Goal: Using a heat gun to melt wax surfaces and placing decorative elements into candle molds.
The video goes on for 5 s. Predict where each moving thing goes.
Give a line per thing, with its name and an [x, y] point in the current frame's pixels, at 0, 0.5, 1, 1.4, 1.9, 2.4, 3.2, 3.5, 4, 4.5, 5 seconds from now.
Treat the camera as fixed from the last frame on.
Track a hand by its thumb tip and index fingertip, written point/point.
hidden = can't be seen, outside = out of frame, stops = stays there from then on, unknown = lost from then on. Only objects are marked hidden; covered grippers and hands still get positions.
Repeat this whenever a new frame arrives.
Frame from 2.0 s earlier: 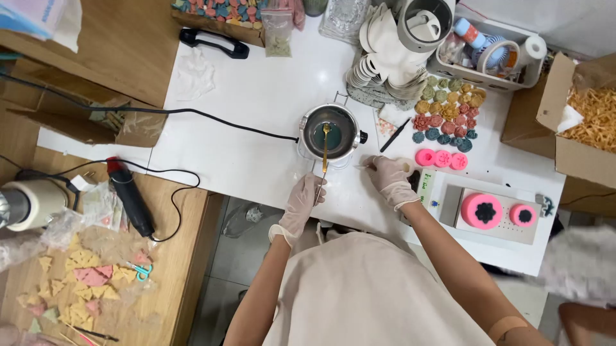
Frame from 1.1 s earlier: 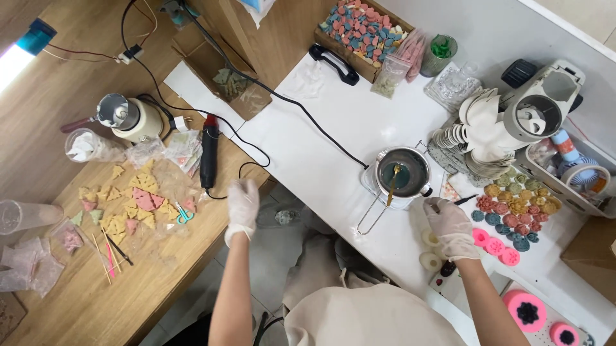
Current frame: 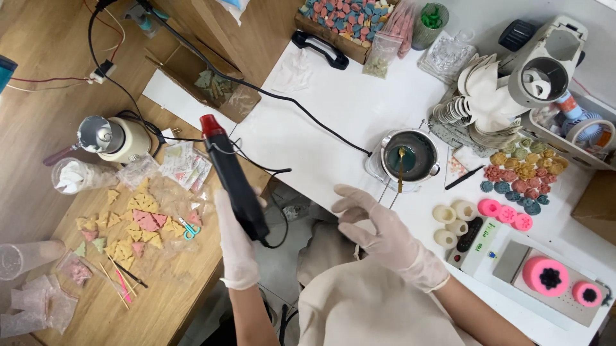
black heat gun with red nozzle: [234, 180] [377, 167] [477, 192] [449, 182] [451, 175] [452, 177] [457, 177] [457, 177] [449, 174] [440, 178] [450, 176]
left hand: [223, 192]/[249, 189] [395, 205]/[366, 165] [296, 193]/[298, 191] [386, 192]/[386, 190] [393, 196]/[400, 199] [395, 198]/[402, 202] stops
right hand: [343, 230]/[339, 191] [367, 250]/[367, 202] [502, 228]/[465, 203] [466, 202]/[443, 203] [467, 181]/[451, 191] [469, 182]/[450, 192] [475, 182]/[458, 188] [475, 182]/[457, 188] [465, 180]/[448, 192] [456, 182]/[441, 191] [465, 181]/[446, 195]

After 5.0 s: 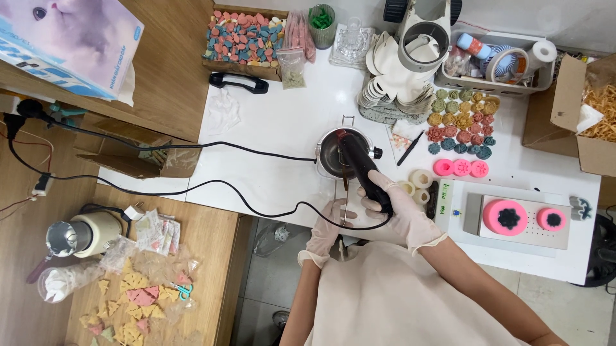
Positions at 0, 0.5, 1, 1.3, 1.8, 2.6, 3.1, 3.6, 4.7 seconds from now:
black heat gun with red nozzle: [363, 171] [364, 171] [354, 174] [360, 170] [355, 175] [366, 172] [357, 174] [352, 178] [350, 178]
right hand: [373, 173]/[365, 191] [374, 172]/[366, 185] [364, 176]/[357, 186] [371, 170]/[363, 185] [363, 176]/[356, 186] [377, 172]/[369, 183] [366, 173]/[360, 186] [360, 179]/[356, 190] [359, 179]/[354, 189]

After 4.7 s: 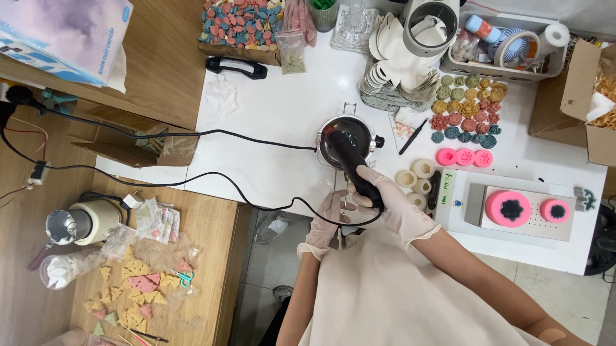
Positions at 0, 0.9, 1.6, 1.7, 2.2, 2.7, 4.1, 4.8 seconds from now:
black heat gun with red nozzle: [352, 167] [353, 167] [365, 161] [366, 160] [372, 164] [371, 162] [356, 163] [366, 160]
left hand: [338, 195]/[347, 193] [338, 195]/[347, 194] [340, 195]/[348, 194] [339, 195]/[348, 194] [339, 196]/[349, 195] [343, 192]/[352, 191] [341, 198]/[348, 204] [350, 198]/[354, 204]
right hand: [362, 169]/[356, 179] [362, 168]/[356, 180] [373, 161]/[365, 173] [374, 161]/[366, 176] [382, 164]/[372, 172] [381, 162]/[371, 170] [366, 166]/[353, 174] [374, 163]/[362, 181]

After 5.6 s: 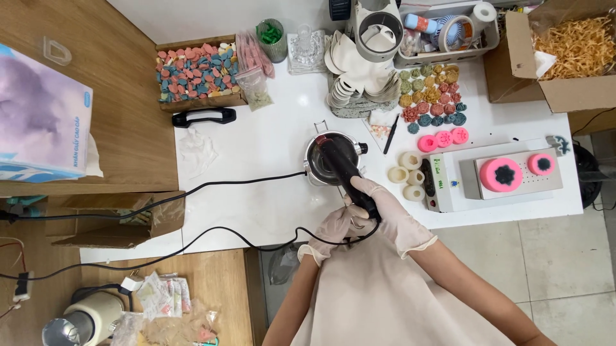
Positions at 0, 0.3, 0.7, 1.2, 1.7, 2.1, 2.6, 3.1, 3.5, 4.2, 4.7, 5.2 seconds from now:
black heat gun with red nozzle: [346, 178] [349, 177] [353, 176] [352, 180] [353, 174] [349, 174] [350, 174] [344, 180] [348, 174] [356, 166] stops
left hand: [350, 213]/[354, 217] [343, 220]/[348, 209] [337, 207]/[348, 210] [303, 196]/[304, 197] [287, 186]/[284, 185] [278, 169]/[271, 168] [278, 166]/[269, 163] stops
right hand: [355, 181]/[350, 201] [358, 180]/[353, 199] [361, 177]/[359, 191] [358, 182]/[356, 193] [361, 177]/[359, 188] [356, 176]/[352, 186] [356, 176]/[352, 188] [352, 183]/[348, 193] [355, 176]/[350, 186] [366, 167]/[360, 179] [374, 165]/[368, 178] [368, 165]/[362, 178]

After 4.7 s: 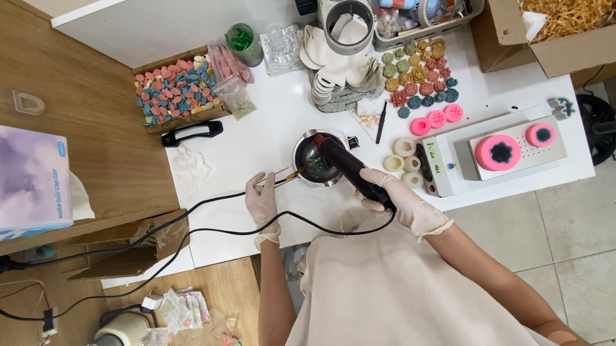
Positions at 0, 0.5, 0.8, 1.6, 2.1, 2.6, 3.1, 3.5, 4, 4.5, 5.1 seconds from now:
black heat gun with red nozzle: [352, 170] [348, 172] [343, 177] [338, 186] [338, 188] [341, 184] [342, 184] [349, 180] [349, 185] [351, 207] [367, 217]
left hand: [272, 176]/[264, 175] [273, 176]/[265, 174] [274, 176]/[265, 174] [273, 172]/[264, 171] [270, 165]/[257, 163] [271, 166]/[261, 163] [266, 165]/[260, 163] [257, 167]/[262, 162] [256, 176]/[262, 169] [268, 194]/[276, 187] [317, 215]/[324, 206]
right hand: [366, 171]/[362, 184] [360, 172]/[356, 185] [354, 177]/[350, 189] [348, 186]/[344, 197] [348, 188]/[346, 200] [352, 183]/[349, 197] [354, 183]/[351, 196] [359, 176]/[356, 190] [361, 184]/[358, 198] [367, 205]/[365, 233] [382, 216]/[380, 240]

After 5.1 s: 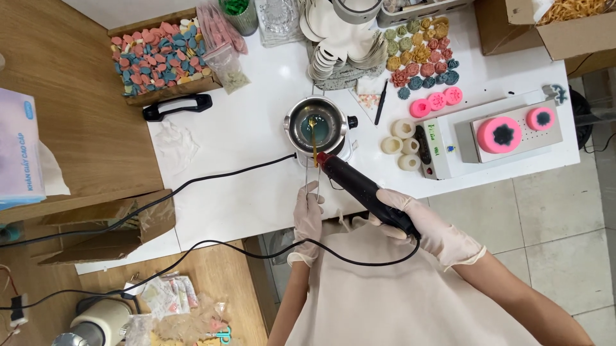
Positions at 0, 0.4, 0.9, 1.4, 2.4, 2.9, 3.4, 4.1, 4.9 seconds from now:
black heat gun with red nozzle: [366, 192] [365, 192] [369, 185] [366, 163] [359, 147] [353, 144] [331, 156] [332, 175] [324, 193]
left hand: [310, 194]/[316, 184] [308, 193]/[316, 185] [307, 187]/[315, 180] [313, 184]/[321, 178] [335, 180]/[338, 175] [360, 163]/[362, 161] [347, 163]/[354, 159] [370, 138]/[370, 139] [375, 102]/[375, 96]
right hand: [382, 191]/[378, 216] [382, 191]/[376, 210] [386, 185]/[380, 203] [377, 150]/[367, 166] [372, 131]/[360, 144] [364, 146]/[356, 162] [340, 163]/[340, 156] [344, 171]/[334, 190] [335, 194]/[329, 208]

